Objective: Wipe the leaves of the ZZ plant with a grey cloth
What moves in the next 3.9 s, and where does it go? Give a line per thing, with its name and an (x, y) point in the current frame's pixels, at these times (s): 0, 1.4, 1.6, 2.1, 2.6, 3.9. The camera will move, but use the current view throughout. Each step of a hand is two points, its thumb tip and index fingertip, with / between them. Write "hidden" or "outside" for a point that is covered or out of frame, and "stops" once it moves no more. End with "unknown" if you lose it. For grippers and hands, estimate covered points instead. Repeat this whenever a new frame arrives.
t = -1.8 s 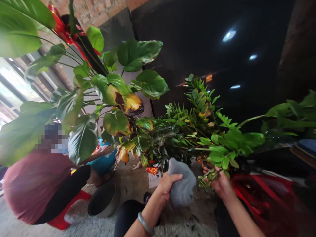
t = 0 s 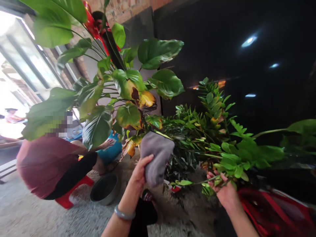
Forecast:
grey cloth: (156, 156) (174, 189) (165, 158) (177, 159) (190, 185) (179, 162)
left hand: (157, 157)/(158, 153) (171, 178)/(175, 179) (164, 156)/(166, 154) (175, 154)/(178, 152) (191, 176)/(191, 172) (182, 162)/(180, 159)
right hand: (217, 172)/(216, 172) (223, 179)/(218, 176) (224, 179)/(219, 176) (224, 184)/(218, 180) (223, 185)/(219, 181) (212, 178)/(211, 176)

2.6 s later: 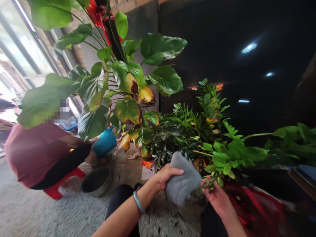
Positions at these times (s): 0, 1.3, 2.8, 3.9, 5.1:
grey cloth: (182, 179) (173, 158) hidden (174, 155) (165, 185)
left hand: (183, 171)/(184, 168) (176, 158)/(174, 156) unknown
right hand: (212, 181)/(208, 178) (202, 175)/(202, 173) (206, 172)/(202, 170) (207, 173)/(202, 171) (207, 175)/(202, 172)

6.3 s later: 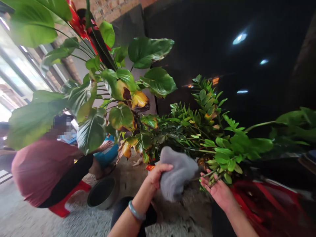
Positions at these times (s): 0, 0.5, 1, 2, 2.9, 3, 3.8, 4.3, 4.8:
grey cloth: (176, 171) (184, 181) (182, 187) (179, 183) (161, 164) (169, 189) (152, 161) (167, 169) (177, 166)
left hand: (172, 167)/(175, 162) (185, 170)/(186, 166) (185, 175)/(184, 172) (183, 171)/(182, 168) (163, 163)/(162, 162) (168, 181)/(168, 177) (150, 157)/(151, 154) (163, 164)/(165, 160) (174, 162)/(175, 157)

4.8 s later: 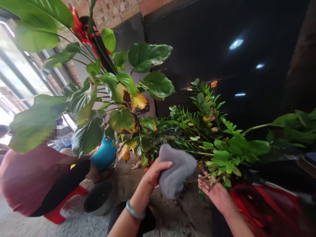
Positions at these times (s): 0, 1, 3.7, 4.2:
grey cloth: (176, 169) (182, 186) (208, 212) (206, 200)
left hand: (173, 165)/(174, 160) (182, 176)/(182, 173) (200, 204)/(202, 187) (202, 182)/(207, 187)
right hand: (211, 176)/(206, 174) (214, 177)/(207, 175) (221, 155)/(231, 162) (213, 173)/(218, 174)

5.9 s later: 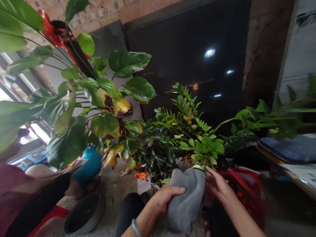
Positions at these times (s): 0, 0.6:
grey cloth: (186, 197) (154, 214)
left hand: (185, 190)/(186, 184) (151, 198)/(151, 198)
right hand: (202, 167)/(205, 169) (178, 209)/(177, 202)

